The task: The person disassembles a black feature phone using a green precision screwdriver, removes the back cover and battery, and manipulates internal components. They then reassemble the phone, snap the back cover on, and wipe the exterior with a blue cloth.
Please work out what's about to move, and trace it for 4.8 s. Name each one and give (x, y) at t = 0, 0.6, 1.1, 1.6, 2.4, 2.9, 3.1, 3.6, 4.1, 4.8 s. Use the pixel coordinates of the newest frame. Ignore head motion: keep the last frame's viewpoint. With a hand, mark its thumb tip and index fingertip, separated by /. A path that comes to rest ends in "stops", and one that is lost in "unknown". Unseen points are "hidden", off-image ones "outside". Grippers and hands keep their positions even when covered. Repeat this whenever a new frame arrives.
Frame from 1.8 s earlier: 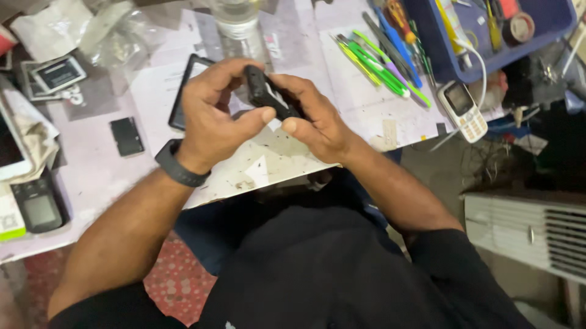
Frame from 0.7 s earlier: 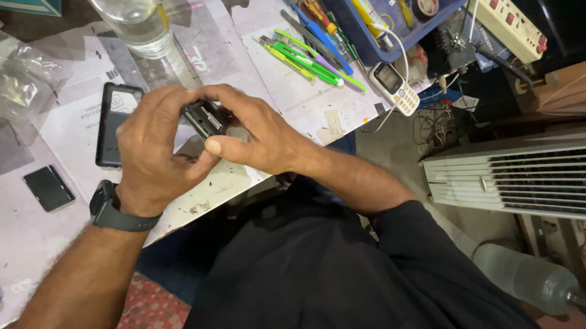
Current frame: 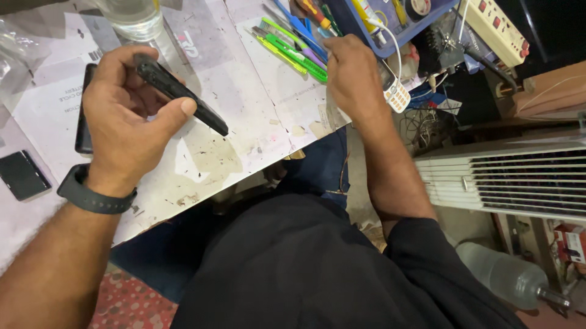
black feature phone: (181, 94) (182, 97) (177, 99) (168, 90) (180, 101) stops
light blue plastic pry pick: hidden hidden (317, 45) (285, 66) (211, 114) (219, 119) (223, 122) (228, 125) (230, 125) (234, 122)
left hand: (189, 101)/(155, 63) (187, 97)/(159, 67) (175, 95)/(163, 82) (153, 85)/(150, 58) (190, 99)/(150, 68) (185, 93)/(157, 68) (185, 95)/(160, 74) (183, 96)/(163, 78) (183, 97)/(164, 83) (175, 90)/(168, 84)
right hand: (329, 47)/(322, 39) (327, 45)/(316, 38) (322, 51)/(315, 37) (241, 126)/(232, 126) (218, 116)/(213, 105) (227, 120)/(218, 110) (230, 123)/(225, 113) (233, 127)/(230, 118) (235, 127)/(235, 119) (231, 126)/(240, 121)

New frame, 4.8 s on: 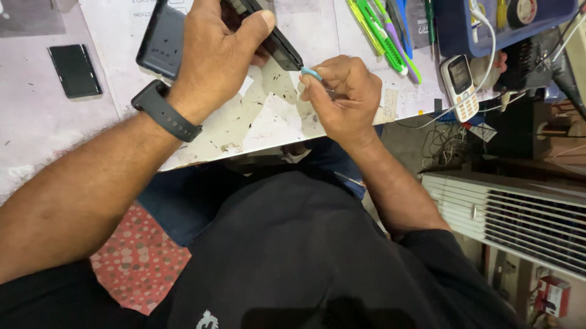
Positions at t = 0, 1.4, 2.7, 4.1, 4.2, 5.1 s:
black feature phone: (268, 33) (271, 37) (288, 52) (294, 66) stops
light blue plastic pry pick: (311, 73) (317, 80) (333, 72) (330, 79) stops
left hand: (266, 17)/(256, 8) (275, 30)/outside (289, 73)/(282, 4) (295, 86)/(297, 14) stops
right hand: (306, 78)/(319, 75) (313, 80)/(327, 67) (331, 78)/(352, 62) (327, 83)/(352, 65) (329, 82)/(352, 63) (325, 84)/(344, 65)

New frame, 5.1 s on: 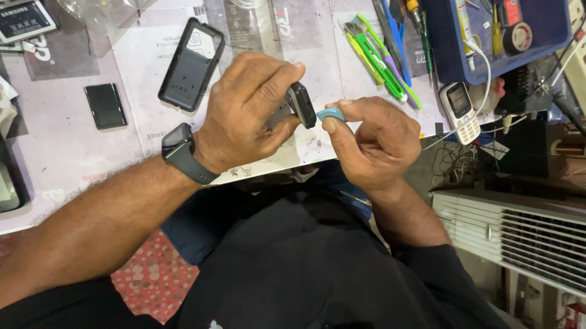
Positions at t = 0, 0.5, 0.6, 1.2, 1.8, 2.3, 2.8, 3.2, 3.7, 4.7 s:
black feature phone: (300, 105) (298, 101) (298, 99) (287, 78) (298, 88) (302, 93) (292, 83) (295, 85) (297, 97) (295, 96)
light blue plastic pry pick: (330, 114) (329, 115) (330, 113) (339, 90) stops
left hand: (299, 116)/(303, 65) (303, 122)/(295, 66) (305, 122)/(294, 63) (302, 100)/(271, 37) (302, 101)/(279, 81) (302, 103)/(282, 91) (297, 97)/(276, 63) (296, 102)/(279, 66) (302, 113)/(285, 96) (304, 115)/(288, 99)
right hand: (327, 118)/(344, 103) (327, 120)/(346, 104) (329, 116)/(348, 99) (305, 126)/(319, 63) (310, 112)/(289, 64) (314, 115)/(285, 72) (300, 118)/(289, 55) (303, 118)/(292, 53) (312, 126)/(300, 63) (310, 125)/(291, 72)

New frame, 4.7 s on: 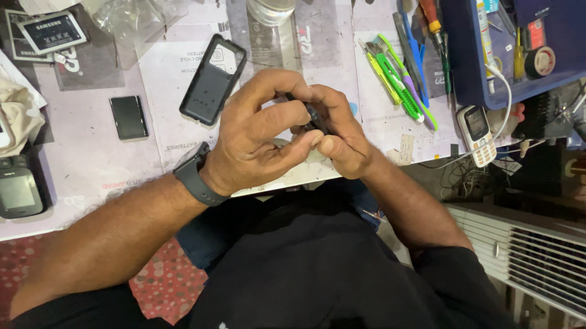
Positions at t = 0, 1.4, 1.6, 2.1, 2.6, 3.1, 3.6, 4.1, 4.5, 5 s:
black feature phone: (310, 116) (306, 123) (304, 123) (303, 124) (309, 124) (307, 121) (322, 126) (346, 115) (351, 112) (353, 112)
left hand: (319, 136)/(304, 122) (319, 146)/(284, 119) (319, 145)/(286, 117) (320, 151)/(288, 113) (321, 144)/(282, 116) (318, 138)/(282, 109) (333, 134)/(302, 98) (354, 111)/(328, 90) (352, 114)/(330, 89) (352, 115)/(329, 93)
right hand: (324, 144)/(306, 90) (327, 153)/(308, 98) (325, 154)/(305, 99) (326, 154)/(302, 104) (333, 154)/(305, 104) (329, 152)/(304, 101) (347, 148)/(317, 92) (376, 134)/(337, 80) (384, 132)/(348, 74) (383, 133)/(349, 75)

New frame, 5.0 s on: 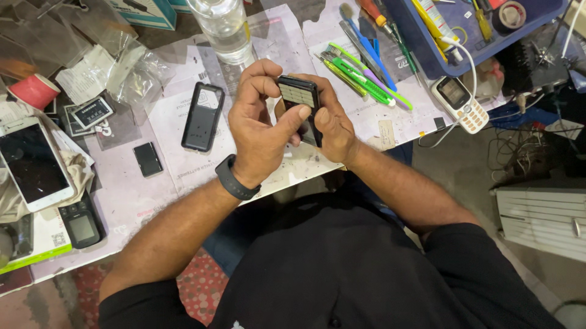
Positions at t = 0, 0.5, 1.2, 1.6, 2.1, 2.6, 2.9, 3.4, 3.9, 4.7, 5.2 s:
black feature phone: (301, 106) (303, 104) (288, 96) (289, 95) (299, 104) (303, 99) (304, 100) (301, 97) (304, 94) (287, 84) (294, 89)
black phone front housing with keypad: hidden hidden hidden hidden hidden hidden hidden hidden (293, 108) (280, 86) (284, 91)
left hand: (303, 109)/(279, 96) (307, 112)/(283, 110) (302, 117)/(281, 76) (301, 114)/(276, 65) (300, 119)/(290, 72) (304, 125)/(299, 79) (297, 116)/(299, 84) (296, 127)/(296, 85) (288, 126)/(298, 84) (292, 97)/(283, 74) (299, 100)/(281, 63)
right hand: (325, 115)/(292, 79) (327, 112)/(295, 78) (300, 126)/(293, 80) (306, 124)/(293, 79) (318, 126)/(285, 80) (303, 136)/(291, 69) (303, 142)/(298, 73) (300, 142)/(296, 73) (299, 138)/(300, 69) (282, 136)/(302, 65) (292, 133)/(301, 67)

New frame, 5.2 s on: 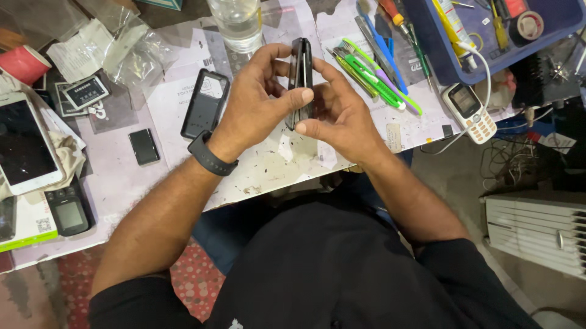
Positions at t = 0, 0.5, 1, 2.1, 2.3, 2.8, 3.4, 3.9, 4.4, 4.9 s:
black feature phone: (305, 82) (313, 78) (306, 94) (288, 102) (286, 100) (284, 102) (282, 87) (299, 129) (296, 122) (296, 122)
black phone front housing with keypad: (295, 84) (280, 78) (182, 102) (187, 115) (194, 120) stops
left hand: (310, 95)/(293, 54) (283, 74)/(293, 64) (170, 82)/(164, 88) (187, 105)/(165, 100) (263, 177)/(258, 176) (308, 209)/(302, 208) (316, 206)/(310, 203) (291, 173)/(284, 173) (297, 188)/(293, 186) (312, 177)/(288, 155)
right hand: (300, 129)/(313, 60) (308, 116)/(308, 70) (304, 117)/(293, 99) (290, 127)/(286, 98) (289, 127)/(287, 102) (291, 135)/(290, 105) (291, 114)/(290, 82) (304, 136)/(309, 104) (309, 131)/(315, 118) (320, 141)/(320, 133)

